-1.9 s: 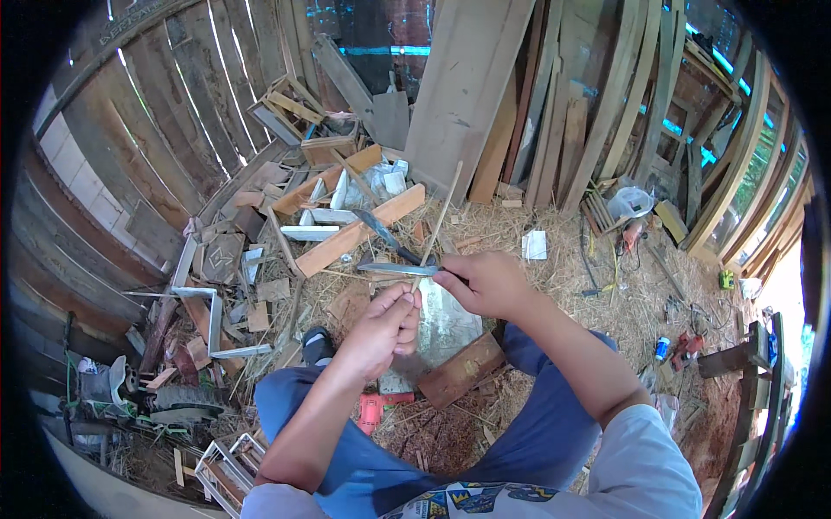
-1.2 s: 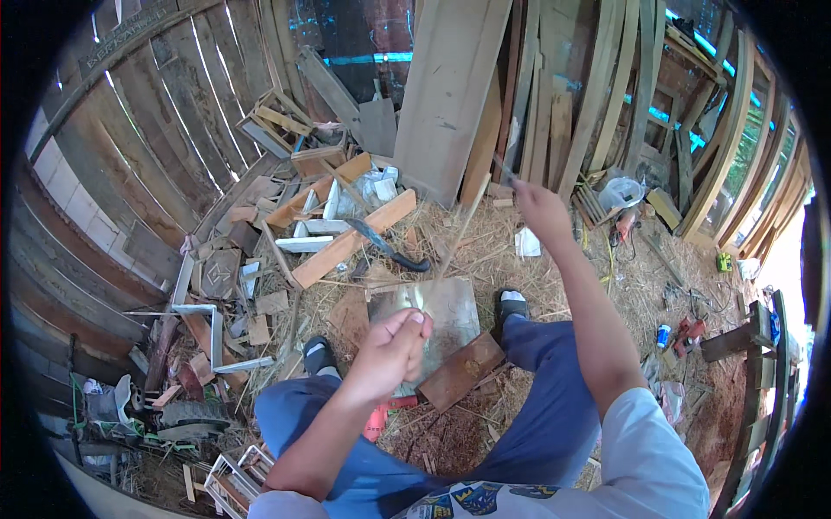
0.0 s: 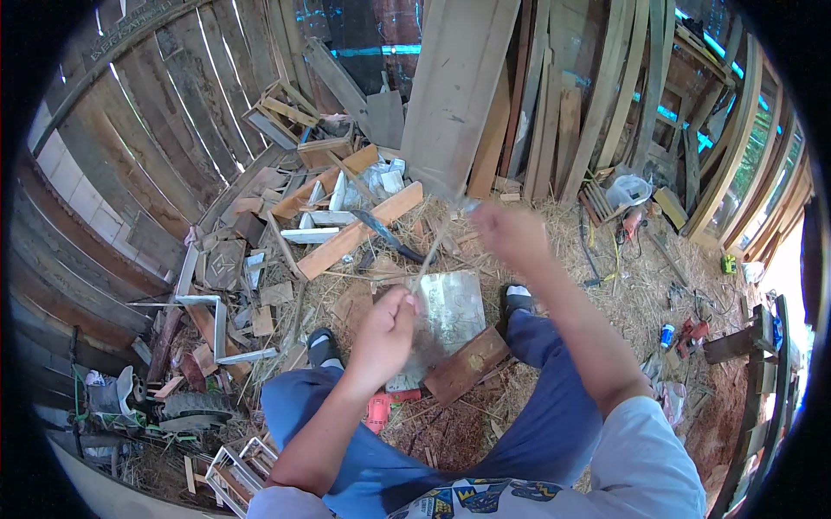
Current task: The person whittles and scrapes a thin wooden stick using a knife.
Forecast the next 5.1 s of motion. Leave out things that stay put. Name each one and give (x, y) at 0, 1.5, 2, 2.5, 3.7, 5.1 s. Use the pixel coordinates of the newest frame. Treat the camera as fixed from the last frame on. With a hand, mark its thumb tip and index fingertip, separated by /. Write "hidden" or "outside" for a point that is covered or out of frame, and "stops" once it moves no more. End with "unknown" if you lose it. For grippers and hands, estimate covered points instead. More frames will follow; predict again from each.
knife with black handle: (457, 201) (441, 235) (451, 210) (401, 263) (408, 270) (451, 216)
thin wooden stick: (432, 249) (426, 229) (432, 239) (423, 224) (427, 225) (421, 270)
right hand: (477, 219)/(489, 222) (465, 242)/(474, 245) (465, 227)/(475, 230) (440, 270)/(456, 271) (437, 278)/(456, 274) (465, 227)/(476, 231)

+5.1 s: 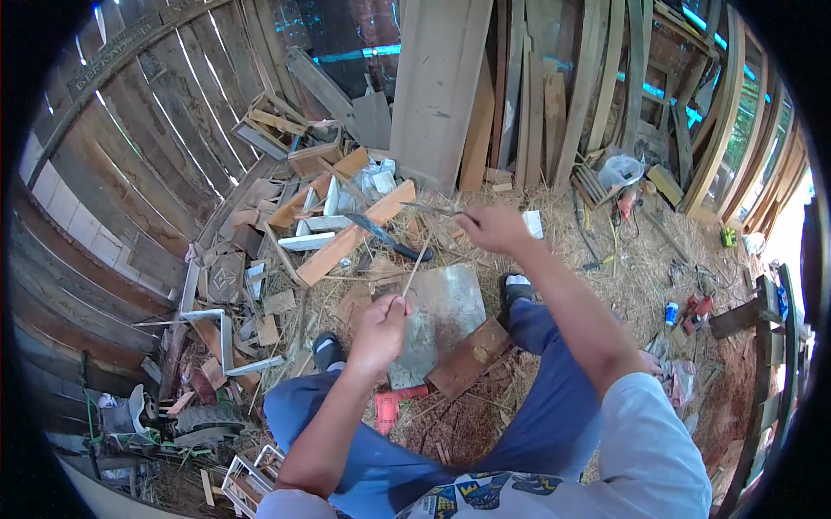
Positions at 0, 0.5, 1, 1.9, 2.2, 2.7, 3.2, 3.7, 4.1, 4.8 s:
knife with black handle: (444, 211) (466, 188) (491, 160) (433, 236) (408, 271) (411, 246) (403, 261) (395, 276) (418, 237) (438, 215)
thin wooden stick: (417, 266) (417, 241) (447, 258) (432, 247) (419, 243) (406, 248) (392, 250) (404, 252) (401, 252) (395, 258)
left hand: (402, 298)/(408, 312) (393, 294)/(401, 308) (421, 305)/(428, 320) (423, 286)/(431, 298) (411, 288)/(420, 297) (398, 291)/(402, 298) (383, 296)/(394, 309) (395, 293)/(403, 309) (393, 293)/(403, 307) (388, 297)/(398, 311)
right hand: (458, 221)/(470, 224) (485, 196)/(488, 210) (479, 191)/(478, 204) (457, 242)/(468, 248) (435, 277)/(457, 271) (435, 259)/(456, 252) (480, 206)/(491, 214) (418, 282)/(443, 275) (435, 251)/(459, 247) (450, 229)/(465, 238)

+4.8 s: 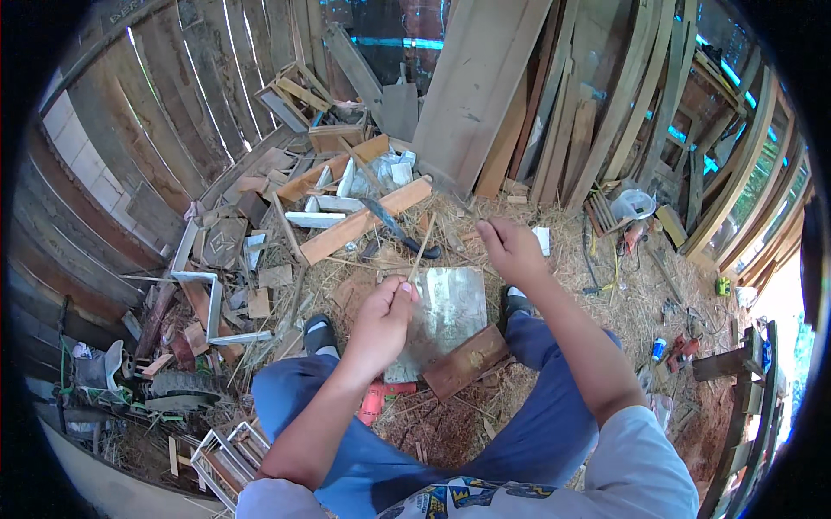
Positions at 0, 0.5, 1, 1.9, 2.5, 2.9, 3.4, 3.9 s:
knife with black handle: (467, 213) (422, 261) (491, 191) (424, 259) (442, 226) (430, 239) (413, 256) (538, 168)
thin wooden stick: (422, 248) (434, 249) (445, 255) (435, 252) (432, 252) (422, 251) (428, 248) (435, 257)
left hand: (408, 287)/(416, 303) (416, 292)/(420, 308) (423, 298)/(425, 316) (420, 293)/(425, 306) (420, 288)/(425, 302) (408, 294)/(415, 306) (414, 296)/(419, 308) (418, 301)/(426, 316)
right hand: (478, 229)/(489, 240) (446, 272)/(472, 269) (501, 210)/(515, 220) (448, 269)/(472, 268) (465, 238)/(486, 239) (509, 208)/(516, 220) (442, 265)/(468, 262) (538, 191)/(540, 198)

